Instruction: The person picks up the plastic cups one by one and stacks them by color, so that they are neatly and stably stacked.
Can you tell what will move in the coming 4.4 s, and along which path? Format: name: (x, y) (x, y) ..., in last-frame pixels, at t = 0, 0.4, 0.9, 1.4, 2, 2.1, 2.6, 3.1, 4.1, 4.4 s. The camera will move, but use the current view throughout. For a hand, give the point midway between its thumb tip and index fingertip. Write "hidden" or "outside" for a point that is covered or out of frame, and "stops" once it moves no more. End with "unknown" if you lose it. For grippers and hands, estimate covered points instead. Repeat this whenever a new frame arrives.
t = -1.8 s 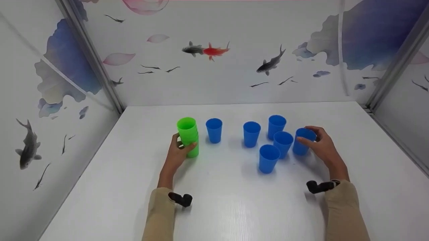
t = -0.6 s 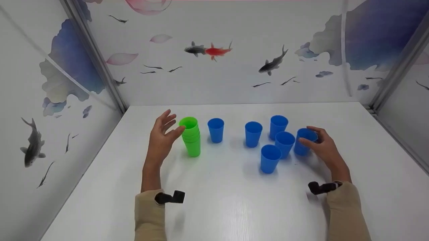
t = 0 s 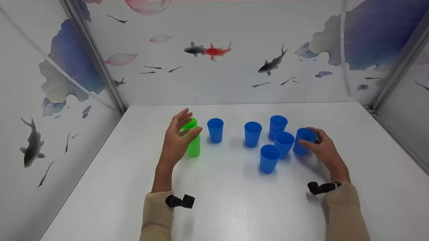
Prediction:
blue plastic cup: (216, 131) (216, 131) (216, 131) (216, 131) (216, 131) (216, 131) (215, 127) (216, 127) (230, 120) (236, 113)
left hand: (198, 119) (212, 124) (219, 133) (220, 137) (218, 130) (217, 128) (217, 125) (218, 126) (231, 112) (236, 105)

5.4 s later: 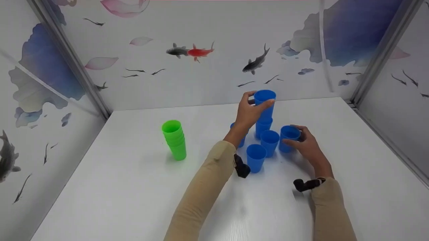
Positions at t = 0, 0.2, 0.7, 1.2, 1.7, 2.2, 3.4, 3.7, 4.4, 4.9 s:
blue plastic cup: (265, 104) (275, 108) (289, 116) (293, 119) (292, 124) (291, 131) stops
left hand: (267, 97) (276, 100) (290, 109) (295, 111) (293, 117) (288, 116) (248, 109) (239, 114) (240, 125) (242, 127)

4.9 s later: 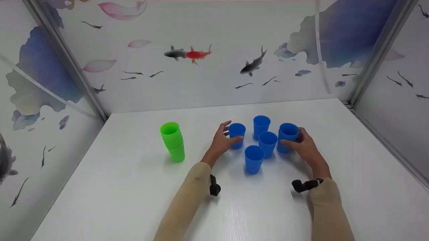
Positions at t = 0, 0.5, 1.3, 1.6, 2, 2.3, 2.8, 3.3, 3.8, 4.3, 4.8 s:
blue plastic cup: (237, 136) (237, 135) (242, 123) (246, 116) (256, 109) (264, 110) (283, 111) (289, 115) (289, 120) (290, 129) (290, 129)
left hand: (240, 129) (242, 129) (246, 115) (248, 109) (256, 104) (266, 103) (285, 105) (291, 109) (291, 114) (282, 115) (265, 121)

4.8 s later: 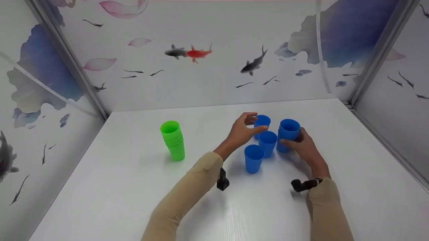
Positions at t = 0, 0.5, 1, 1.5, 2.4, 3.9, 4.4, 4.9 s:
blue plastic cup: (253, 159) (253, 159) (253, 159) (253, 159) (254, 157) (270, 126) (282, 116) (288, 108)
left hand: (265, 121) (261, 132) (260, 144) (258, 151) (260, 151) (274, 120) (286, 109) (291, 102)

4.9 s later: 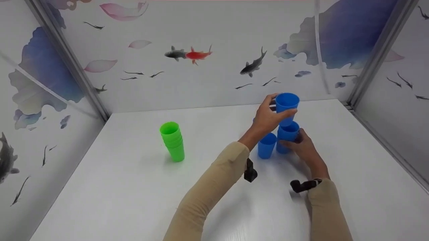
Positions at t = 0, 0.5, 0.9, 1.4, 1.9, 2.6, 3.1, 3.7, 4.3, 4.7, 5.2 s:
blue plastic cup: (287, 109) (292, 115) (291, 119) (290, 125) stops
blue plastic cup: (267, 146) (267, 146) (267, 146) (267, 146) (267, 146) (267, 146) (267, 146) (266, 145) (266, 145) (264, 140) (263, 129)
left hand: (290, 103) (295, 109) (294, 114) (285, 115) (270, 117) (264, 128) (266, 134) (270, 138) (270, 138) (268, 134) (267, 122)

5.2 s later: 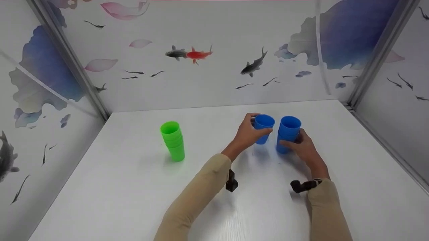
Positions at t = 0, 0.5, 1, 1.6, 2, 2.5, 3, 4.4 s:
blue plastic cup: (263, 129) (275, 117) (290, 108) (293, 118) (291, 122) stops
left hand: (268, 122) (279, 108) (293, 100) (296, 108) (285, 109) (267, 111) (263, 118) (263, 124)

